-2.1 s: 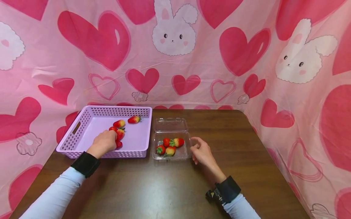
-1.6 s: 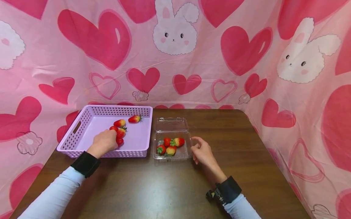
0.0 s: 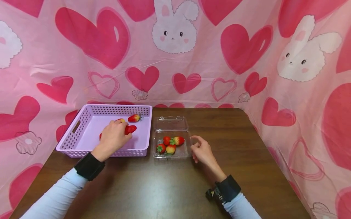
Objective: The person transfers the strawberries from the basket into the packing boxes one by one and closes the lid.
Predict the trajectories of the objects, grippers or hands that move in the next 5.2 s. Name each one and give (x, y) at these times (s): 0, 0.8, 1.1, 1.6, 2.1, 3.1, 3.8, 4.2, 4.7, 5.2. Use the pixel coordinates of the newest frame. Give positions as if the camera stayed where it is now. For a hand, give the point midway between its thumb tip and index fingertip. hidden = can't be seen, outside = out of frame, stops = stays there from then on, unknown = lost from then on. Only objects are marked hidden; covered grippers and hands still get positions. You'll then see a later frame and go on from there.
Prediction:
red strawberry with yellow shoulder: (131, 129) (139, 129) (143, 130) (151, 132) (156, 134) (164, 137) (170, 138) (174, 139) (177, 142) (179, 143)
left hand: (126, 132) (136, 131) (141, 131) (150, 135) (155, 136) (164, 138) (170, 140) (174, 141) (176, 144) (179, 147)

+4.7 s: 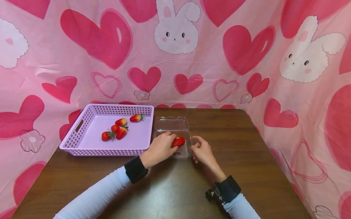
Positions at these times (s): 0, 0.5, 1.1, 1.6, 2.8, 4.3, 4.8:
red strawberry with yellow shoulder: (178, 142) (180, 143) (182, 144) (184, 145) (184, 146) (182, 149) (182, 149)
left hand: (177, 144) (180, 147) (182, 149) (184, 149) (183, 149) (167, 144) (165, 145)

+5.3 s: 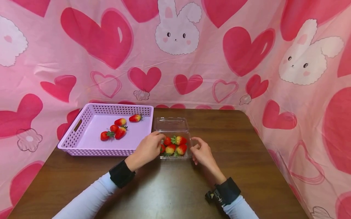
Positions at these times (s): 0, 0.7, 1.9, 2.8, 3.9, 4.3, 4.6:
left hand: (164, 142) (152, 136) (125, 129) (124, 127) (123, 128) (123, 131) (122, 131)

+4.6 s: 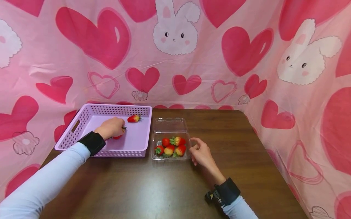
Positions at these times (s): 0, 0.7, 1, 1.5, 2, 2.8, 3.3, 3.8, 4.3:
red strawberry with yellow shoulder: (118, 135) (118, 135) (118, 135) (120, 132) (121, 130) (123, 129) (129, 130) (133, 132) (139, 134)
left hand: (120, 132) (120, 132) (120, 132) (119, 132) (121, 132) (123, 131) (129, 131) (136, 133) (142, 135)

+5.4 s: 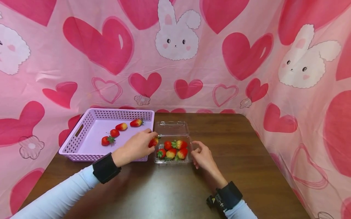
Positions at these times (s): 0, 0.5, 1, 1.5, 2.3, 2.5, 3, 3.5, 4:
red strawberry with yellow shoulder: (153, 142) (157, 145) (161, 148) (163, 152) (165, 154) (165, 154) (166, 156) stops
left hand: (156, 143) (159, 147) (163, 150) (166, 154) stops

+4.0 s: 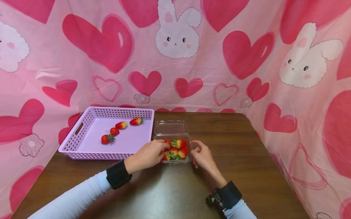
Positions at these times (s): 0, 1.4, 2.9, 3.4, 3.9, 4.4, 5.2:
left hand: (167, 153) (158, 142) (133, 132) (123, 133) (115, 135) (109, 137) (108, 141)

